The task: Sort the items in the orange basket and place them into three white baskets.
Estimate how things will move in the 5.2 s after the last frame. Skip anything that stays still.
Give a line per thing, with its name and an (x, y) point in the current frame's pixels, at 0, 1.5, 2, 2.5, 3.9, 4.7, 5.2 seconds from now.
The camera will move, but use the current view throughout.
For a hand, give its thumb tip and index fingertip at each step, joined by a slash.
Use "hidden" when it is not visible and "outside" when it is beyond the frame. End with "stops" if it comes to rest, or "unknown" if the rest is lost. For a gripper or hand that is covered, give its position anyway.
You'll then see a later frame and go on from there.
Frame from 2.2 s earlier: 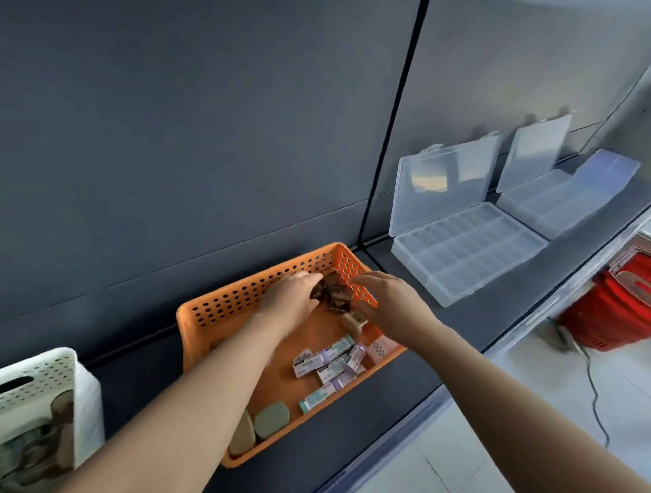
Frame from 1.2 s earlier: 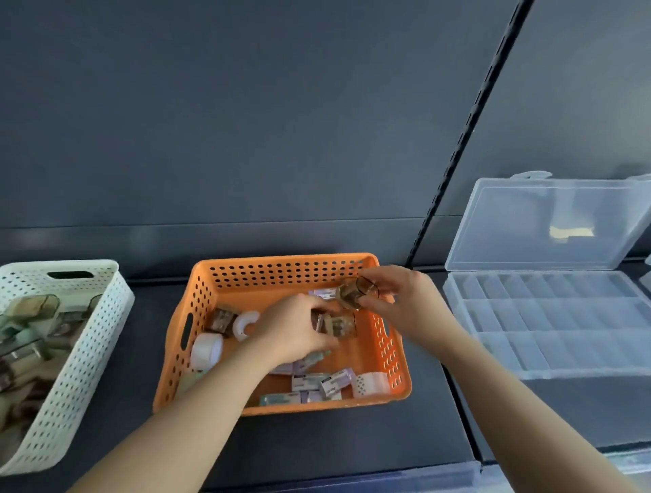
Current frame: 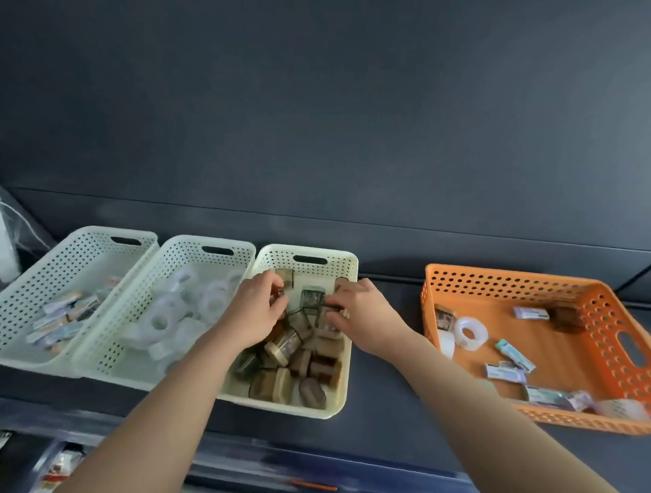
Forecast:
purple and white eraser: (506, 373) (514, 361) (512, 363) (471, 326) (51, 311) hidden hidden
teal and white eraser: (516, 355) (574, 370) (580, 335) (551, 299) (101, 261) hidden hidden
purple and white eraser: (578, 401) (574, 403) (572, 348) (537, 307) (79, 266) hidden hidden
teal and white eraser: (544, 395) (544, 395) (549, 393) (515, 339) (64, 305) hidden hidden
left hand: (286, 295)/(281, 286) (537, 366)/(534, 356) (551, 397)/(528, 377) (511, 342)/(505, 334) (51, 323)/(47, 315) (51, 285)/(60, 281) (160, 294)/(182, 281)
right hand: (329, 310)/(328, 308) (579, 390)/(560, 374) (571, 346)/(570, 342) (537, 310)/(553, 314) (80, 269)/(86, 268) (101, 276)/(108, 256) (208, 319)/(231, 293)

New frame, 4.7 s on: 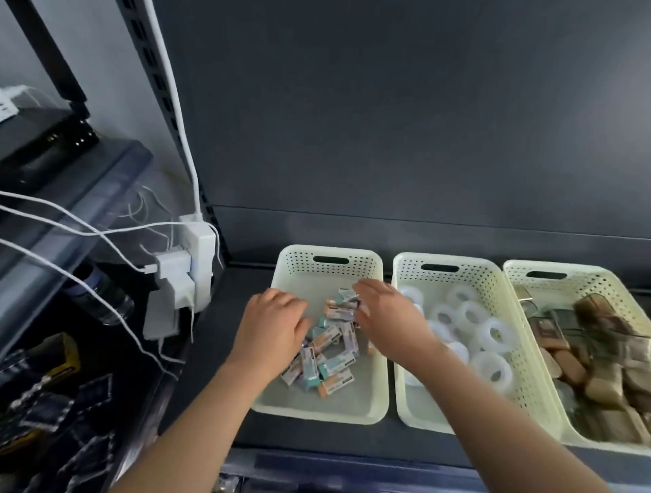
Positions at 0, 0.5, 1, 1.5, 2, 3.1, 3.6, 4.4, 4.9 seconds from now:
white tape roll: outside outside outside outside outside outside outside (513, 303) hidden
white tape roll: outside outside outside outside outside outside outside (440, 367) hidden
white tape roll with dotted label: outside outside outside outside hidden outside outside (472, 364) hidden
left hand: (308, 318)/(305, 311) (547, 339)/(544, 318) outside outside outside outside outside (463, 356)/(459, 329) (443, 303)/(426, 285)
right hand: (360, 305)/(351, 281) (612, 365)/(606, 331) outside outside outside outside outside (519, 312)/(501, 282) (520, 296)/(504, 265)

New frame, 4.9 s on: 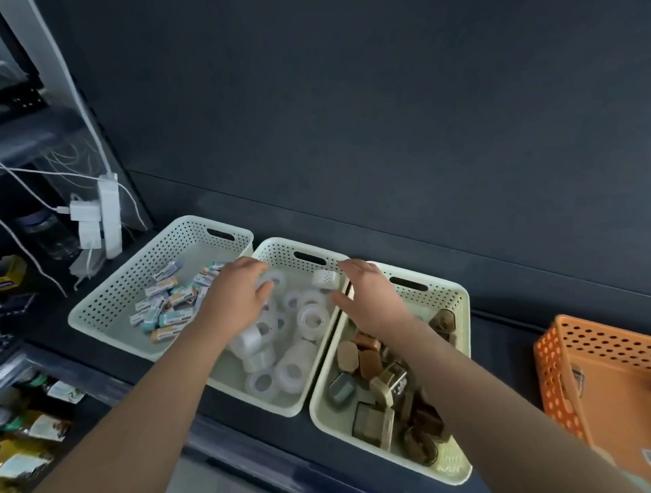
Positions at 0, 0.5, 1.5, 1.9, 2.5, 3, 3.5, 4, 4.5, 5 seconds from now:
teal and white eraser: outside outside outside (636, 353) (606, 372) (586, 425) (583, 422) (568, 400) (566, 407) (563, 405)
purple and white eraser: outside outside outside outside outside outside outside (650, 443) (627, 408) (584, 430)
purple and white eraser: outside outside outside outside outside outside outside (650, 435) (631, 404) (586, 423)
green pencil sharpener: (639, 491) (639, 491) (639, 491) (639, 491) (639, 491) outside (625, 401) (635, 401) (644, 402) outside
beige pencil sharpener: (607, 471) (607, 471) (607, 471) (607, 471) (607, 471) (607, 471) (607, 471) (609, 464) (603, 418) (615, 393)
left hand: (267, 281)/(266, 265) (596, 395)/(595, 377) outside (644, 381)/(630, 377) (630, 406)/(626, 401) (623, 474)/(593, 422) (621, 470)/(596, 423) (593, 418)/(590, 401) (592, 425)/(590, 412) (591, 422)/(582, 408)
right hand: (333, 287)/(338, 259) (637, 411)/(618, 385) outside outside outside outside (650, 398)/(628, 398) (637, 476)/(623, 445) (614, 435)/(600, 409) (573, 452)/(585, 443)

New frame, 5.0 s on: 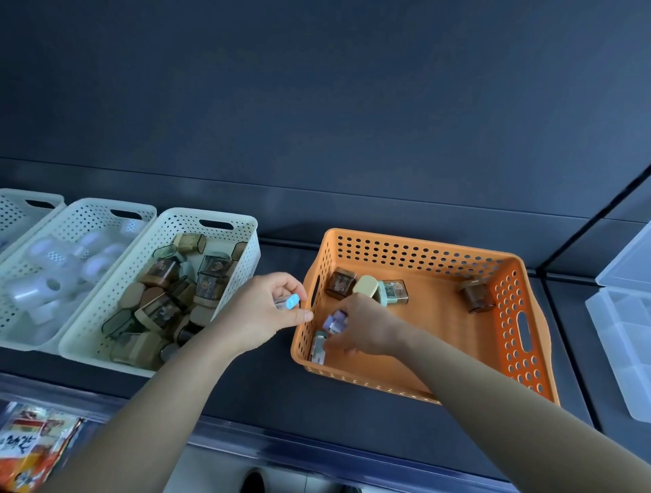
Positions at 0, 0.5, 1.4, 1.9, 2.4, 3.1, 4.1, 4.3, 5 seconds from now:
teal and white eraser: (288, 302) (289, 295) outside outside hidden hidden hidden hidden hidden
purple and white eraser: (333, 323) (340, 269) outside outside hidden hidden hidden hidden hidden
purple and white eraser: (341, 318) (353, 266) outside outside hidden hidden hidden hidden hidden
teal and white eraser: (319, 348) (321, 288) hidden hidden hidden hidden hidden hidden hidden
green pencil sharpener: (392, 292) (392, 292) (392, 292) (392, 292) (392, 292) (392, 292) (228, 254) (228, 253) (215, 242)
beige pencil sharpener: (366, 289) (366, 289) (366, 289) (366, 289) (366, 289) (367, 290) (171, 262) (177, 261) (187, 261)
left hand: (312, 313)/(305, 302) (320, 302)/(313, 293) outside outside outside (368, 295)/(378, 263) (166, 279)/(160, 245) (170, 270)/(166, 238) (364, 288)/(374, 248)
right hand: (324, 344)/(337, 334) (319, 291)/(323, 288) outside outside (20, 234)/(37, 204) (407, 299)/(410, 270) (215, 272)/(220, 243) (217, 263)/(220, 241) (440, 286)/(448, 257)

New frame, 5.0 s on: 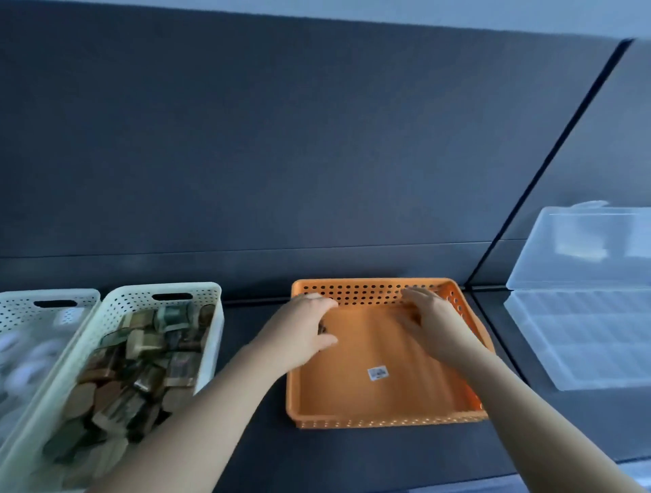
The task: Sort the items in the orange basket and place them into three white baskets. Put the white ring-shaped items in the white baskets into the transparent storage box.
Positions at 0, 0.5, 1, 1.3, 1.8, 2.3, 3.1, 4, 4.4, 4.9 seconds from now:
brown pencil sharpener: (321, 327) (318, 339) (261, 329) (92, 373) (65, 408) (25, 419) hidden hidden hidden hidden
brown pencil sharpener: (415, 319) (421, 318) (354, 324) (199, 359) (113, 401) hidden hidden hidden hidden hidden
white basket of tape rolls: (28, 361) (28, 361) (28, 361) (28, 361) (28, 361) (28, 361) outside outside outside outside
left hand: (339, 332)/(340, 294) (315, 343)/(322, 331) (275, 346)/(261, 301) (105, 393)/(95, 345) (81, 411)/(102, 363) outside outside outside outside outside
right hand: (400, 316)/(400, 289) (420, 322)/(416, 321) (344, 324)/(341, 307) (208, 362)/(209, 338) (127, 409)/(138, 374) (14, 462)/(46, 432) outside outside outside outside

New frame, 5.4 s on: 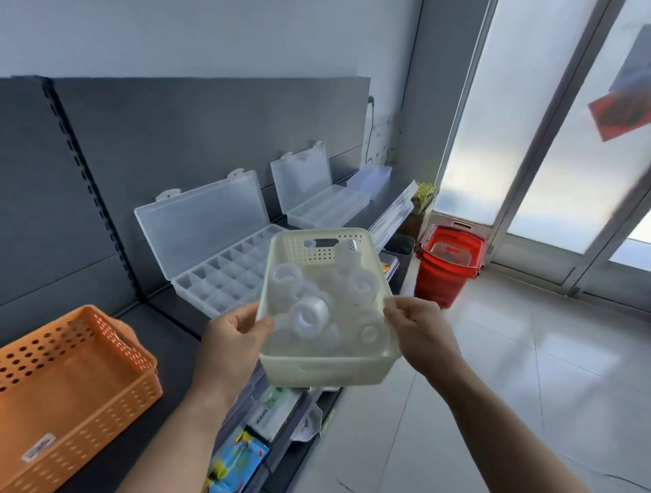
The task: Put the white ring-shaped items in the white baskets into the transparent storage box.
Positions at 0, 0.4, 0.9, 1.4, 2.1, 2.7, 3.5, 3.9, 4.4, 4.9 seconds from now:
white basket of tape rolls: (325, 305) (354, 222) (367, 196) (360, 195) (340, 192) stops
white tape roll with dotted label: hidden hidden hidden hidden hidden (320, 186) (322, 191) (338, 161) (356, 167) (348, 175)
white tape roll: hidden hidden hidden hidden hidden hidden (329, 178) (349, 161) (360, 172) (358, 167)
left hand: (276, 314)/(284, 301) (323, 227)/(326, 213) (340, 201)/(339, 191) (338, 194)/(337, 185) (307, 190)/(301, 187) (319, 180)/(300, 173) (332, 192)/(316, 186) (344, 162)/(334, 156) (361, 168)/(350, 164) (353, 175)/(342, 172)
right hand: (386, 304)/(376, 320) (392, 231)/(388, 243) (392, 188)/(389, 192) (379, 171)/(376, 177) (367, 177)/(364, 184) (350, 169)/(345, 166) (332, 180)/(323, 173) (353, 165)/(347, 158) (362, 176)/(356, 168) (360, 171)/(355, 164)

